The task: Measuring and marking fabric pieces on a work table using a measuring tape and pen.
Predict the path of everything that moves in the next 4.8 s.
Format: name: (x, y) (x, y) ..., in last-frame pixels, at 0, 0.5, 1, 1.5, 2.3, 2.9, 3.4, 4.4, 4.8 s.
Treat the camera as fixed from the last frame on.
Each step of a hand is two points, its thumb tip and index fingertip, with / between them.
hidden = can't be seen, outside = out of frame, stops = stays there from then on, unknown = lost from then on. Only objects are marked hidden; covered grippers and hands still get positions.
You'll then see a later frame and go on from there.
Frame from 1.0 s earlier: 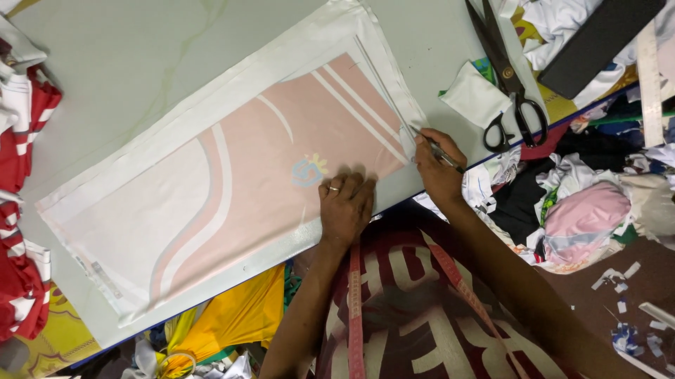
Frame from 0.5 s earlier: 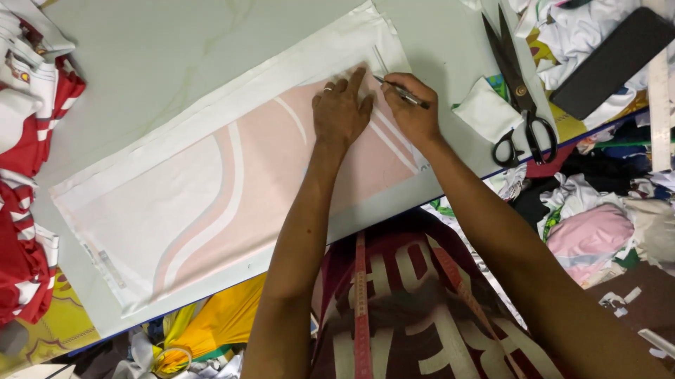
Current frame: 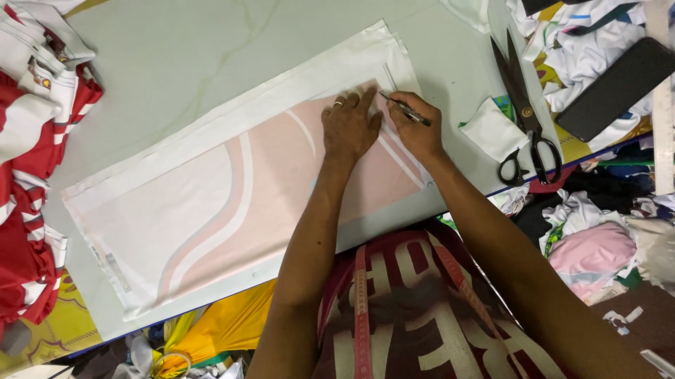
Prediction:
dark pen: (406, 109) (419, 109) (318, 136) (300, 133) (311, 142) (343, 139) (376, 123) (419, 161) (350, 238)
pink measuring tape: (361, 307) (361, 307) (361, 307) (361, 307) (361, 307) (361, 307) (361, 307) (364, 307) (387, 295)
left hand: (380, 114)/(373, 89) (376, 112)/(371, 84) (271, 127)/(269, 118) (268, 128)/(267, 119) (267, 126)/(267, 117) (268, 125)/(268, 117) (269, 126)/(268, 118) (326, 259)/(351, 237) (359, 257)/(353, 233)
right hand: (389, 105)/(386, 97) (401, 106)/(399, 99) (310, 138)/(304, 128) (293, 135)/(285, 123) (305, 142)/(297, 133) (336, 140)/(329, 130) (367, 121)/(362, 112) (404, 147)/(398, 165) (344, 247)/(346, 239)

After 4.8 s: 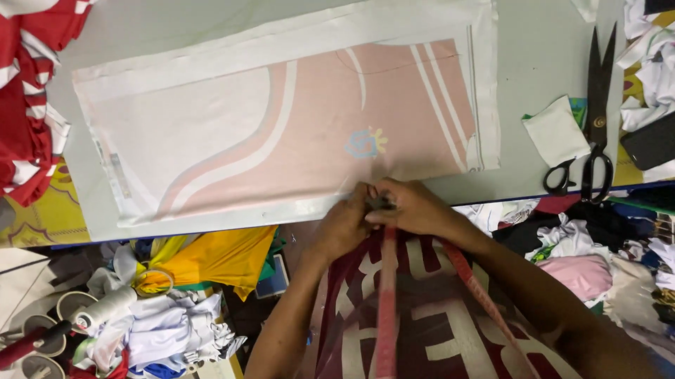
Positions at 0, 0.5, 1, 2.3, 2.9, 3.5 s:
dark pen: (380, 202) (455, 197) (431, 258) (411, 253) (417, 248) (459, 181)
pink measuring tape: (388, 268) (375, 172) (387, 188) (363, 195) (363, 196) (361, 190)
left hand: (381, 224)/(380, 199) (287, 120)/(281, 113) (358, 119)/(346, 99) (363, 180)/(362, 147) (363, 178)/(362, 145) (352, 153)/(353, 137)
right hand: (372, 210)/(373, 203) (439, 208)/(435, 207) (410, 268)/(404, 268) (390, 265)/(379, 261) (400, 260)/(386, 250) (437, 179)/(433, 174)

